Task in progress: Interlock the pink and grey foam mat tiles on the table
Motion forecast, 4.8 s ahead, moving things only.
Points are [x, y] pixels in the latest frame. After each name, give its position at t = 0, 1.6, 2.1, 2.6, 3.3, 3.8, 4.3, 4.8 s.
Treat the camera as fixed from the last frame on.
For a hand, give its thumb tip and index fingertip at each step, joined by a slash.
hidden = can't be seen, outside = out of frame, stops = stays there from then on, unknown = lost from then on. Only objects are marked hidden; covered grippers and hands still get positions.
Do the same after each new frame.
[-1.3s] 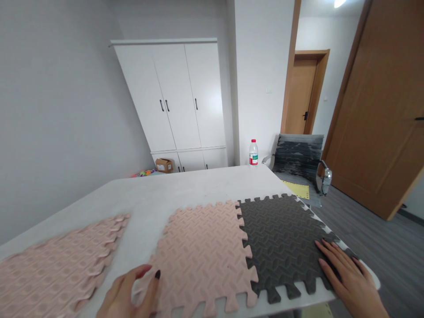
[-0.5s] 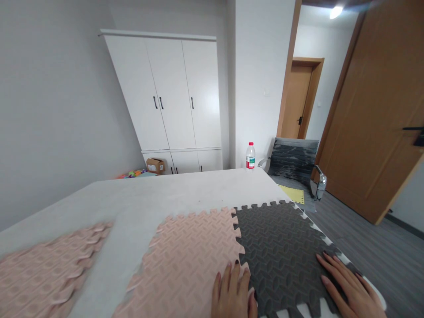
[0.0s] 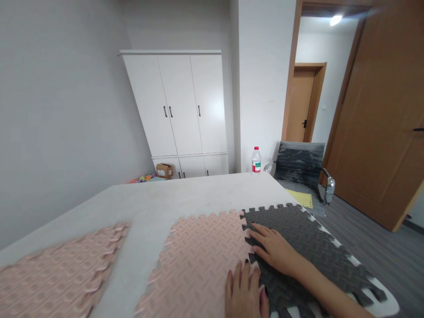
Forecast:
pink foam mat tile: [61, 272] [61, 272] [102, 230] [130, 200] [262, 191] stops
left hand: [257, 288]/[258, 269] [226, 297]/[224, 270] unknown
right hand: [254, 249]/[248, 233] [245, 223]/[241, 216] [246, 224]/[241, 216] [254, 210]/[251, 204] [293, 195]/[292, 197] [295, 200]/[294, 203] [289, 199]/[290, 200] [272, 201]/[283, 202]

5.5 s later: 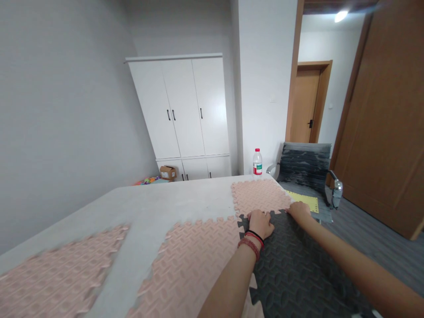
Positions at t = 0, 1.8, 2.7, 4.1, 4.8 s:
pink foam mat tile: [65, 270] [174, 198] [203, 200] [207, 200] [207, 200]
left hand: [274, 226]/[268, 216] [150, 224]/[147, 224] [170, 224]/[174, 223] [177, 220]/[177, 220] [182, 225]/[190, 223]
right hand: [287, 211]/[292, 212] [285, 209]/[292, 212] [234, 208]/[234, 203] [236, 213]/[234, 207] [237, 213]/[233, 207]

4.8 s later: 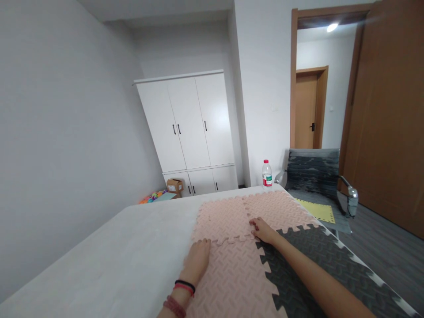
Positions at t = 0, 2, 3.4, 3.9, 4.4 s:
right hand: [255, 232]/[250, 224] [250, 217]/[248, 212] [244, 204]/[243, 199] [242, 202]/[243, 198] [251, 232]/[247, 218]

